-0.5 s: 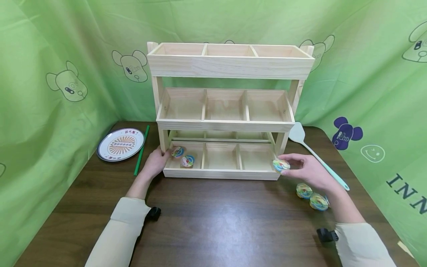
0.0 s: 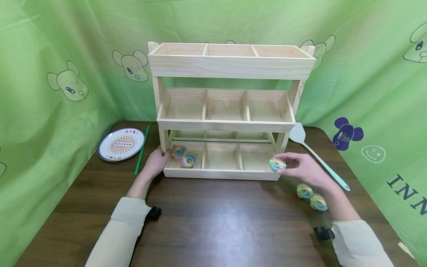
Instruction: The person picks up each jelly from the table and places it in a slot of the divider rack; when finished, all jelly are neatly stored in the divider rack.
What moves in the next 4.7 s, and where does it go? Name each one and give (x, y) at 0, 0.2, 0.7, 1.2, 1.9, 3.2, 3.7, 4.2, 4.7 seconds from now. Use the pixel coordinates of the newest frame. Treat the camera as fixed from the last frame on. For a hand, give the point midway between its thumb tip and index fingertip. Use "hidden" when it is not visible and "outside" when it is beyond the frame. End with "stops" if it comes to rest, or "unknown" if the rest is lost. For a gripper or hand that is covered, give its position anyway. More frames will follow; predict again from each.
yellow jelly cup: (278, 165) (275, 163) (266, 161) (259, 158) (241, 153) (222, 152) (216, 153) (214, 153) (212, 152)
right hand: (280, 166) (277, 165) (268, 162) (261, 159) (243, 155) (222, 153) (218, 154) (214, 155) (212, 153)

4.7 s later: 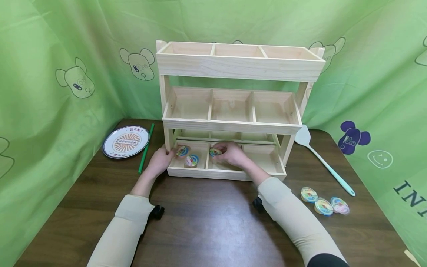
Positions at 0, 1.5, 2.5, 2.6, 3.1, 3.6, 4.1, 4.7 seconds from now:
right hand: (216, 154) (243, 150) (274, 158) (279, 160) (297, 168) (310, 178) (310, 187) (308, 196)

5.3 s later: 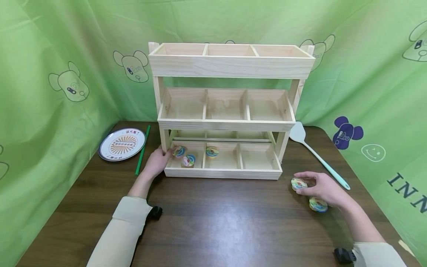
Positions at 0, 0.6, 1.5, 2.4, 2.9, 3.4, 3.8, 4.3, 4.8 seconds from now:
yellow jelly cup: (299, 184) (301, 181) (297, 173) (285, 169) (269, 165) (253, 160) (243, 158) (235, 157) (230, 157)
right hand: (299, 185) (303, 184) (300, 174) (286, 169) (272, 165) (255, 162) (244, 160) (237, 159) (231, 160)

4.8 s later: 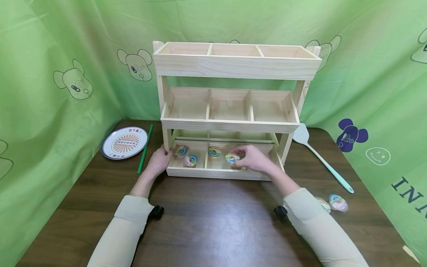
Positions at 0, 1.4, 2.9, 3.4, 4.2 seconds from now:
right hand: (234, 160) (227, 162) (242, 157) (265, 159) (294, 169)

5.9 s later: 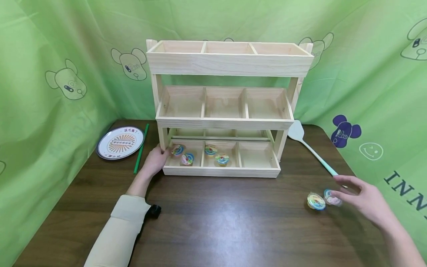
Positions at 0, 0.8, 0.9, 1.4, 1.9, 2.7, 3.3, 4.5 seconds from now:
pink and blue jelly cup: (333, 197) (333, 197) (333, 197) (334, 196) (335, 191) (321, 179) (303, 174) (275, 160)
right hand: (339, 187) (338, 195) (338, 196) (335, 198) (338, 193) (323, 180) (305, 174) (276, 161)

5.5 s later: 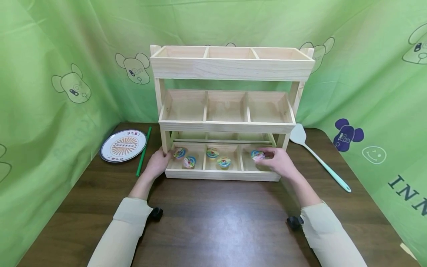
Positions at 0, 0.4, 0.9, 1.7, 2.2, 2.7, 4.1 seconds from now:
pink and blue jelly cup: (258, 156) (253, 155) (248, 154) stops
right hand: (260, 157) (254, 156) (249, 154) (248, 154) (249, 155) (259, 154) (303, 175)

